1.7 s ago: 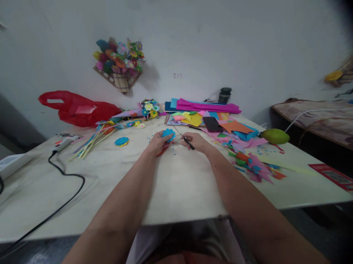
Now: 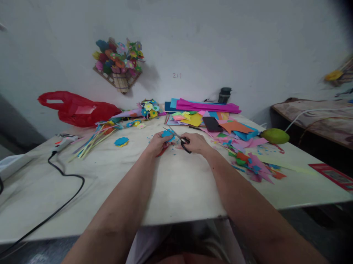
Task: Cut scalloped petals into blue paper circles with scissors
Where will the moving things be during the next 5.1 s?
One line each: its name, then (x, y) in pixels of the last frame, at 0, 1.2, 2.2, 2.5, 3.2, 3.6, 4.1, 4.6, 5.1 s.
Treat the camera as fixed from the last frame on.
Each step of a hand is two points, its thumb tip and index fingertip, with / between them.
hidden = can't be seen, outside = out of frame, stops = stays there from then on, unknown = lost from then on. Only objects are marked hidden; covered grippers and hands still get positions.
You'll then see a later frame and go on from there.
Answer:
blue scalloped paper circle: (168, 136) (168, 135) (169, 136) (169, 137) (171, 138) (174, 142) (175, 138) (171, 133) (167, 132)
black-handled scissors: (181, 139) (185, 139) (185, 139) (184, 140) (184, 139) (186, 132) (185, 133) (186, 134) (183, 140)
left hand: (176, 137)/(169, 138) (175, 135)/(169, 136) (175, 137)/(170, 138) (175, 137)/(172, 138) (175, 139)/(172, 138) (179, 143)/(177, 144) (179, 142)/(178, 141) (178, 135)/(174, 135) (174, 132)/(171, 132)
right hand: (177, 147)/(179, 139) (176, 143)/(180, 142) (177, 143)/(180, 143) (176, 145)/(179, 143) (176, 144)/(179, 141) (178, 138)/(181, 131) (181, 139)/(181, 132) (177, 137)/(181, 134) (174, 142)/(179, 143)

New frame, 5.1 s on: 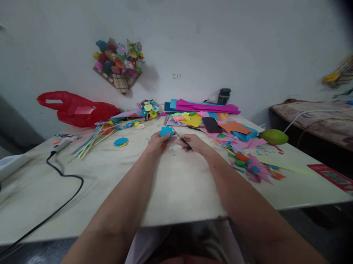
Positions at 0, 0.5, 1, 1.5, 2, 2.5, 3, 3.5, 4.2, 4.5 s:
blue scalloped paper circle: (167, 132) (167, 132) (168, 133) (167, 133) (167, 132) (166, 132) (169, 135) (171, 137) (174, 140) (175, 137)
black-handled scissors: (183, 140) (182, 140) (182, 140) (182, 140) (182, 141) (182, 139) (183, 138) (184, 136) (185, 134) (186, 133)
left hand: (173, 133)/(171, 132) (172, 135)/(171, 133) (173, 135)/(171, 133) (173, 135)/(171, 133) (172, 135)/(171, 133) (172, 135)/(171, 134) (175, 138)/(171, 137) (176, 140)/(173, 138) (179, 144)/(175, 143) (178, 140)/(171, 143)
right hand: (173, 143)/(179, 143) (176, 143)/(179, 144) (177, 143)/(180, 145) (175, 143)/(178, 144) (175, 144)/(178, 144) (177, 142)/(180, 144) (177, 140)/(180, 143) (176, 141)/(179, 137) (180, 140)/(181, 133) (179, 138)/(181, 132)

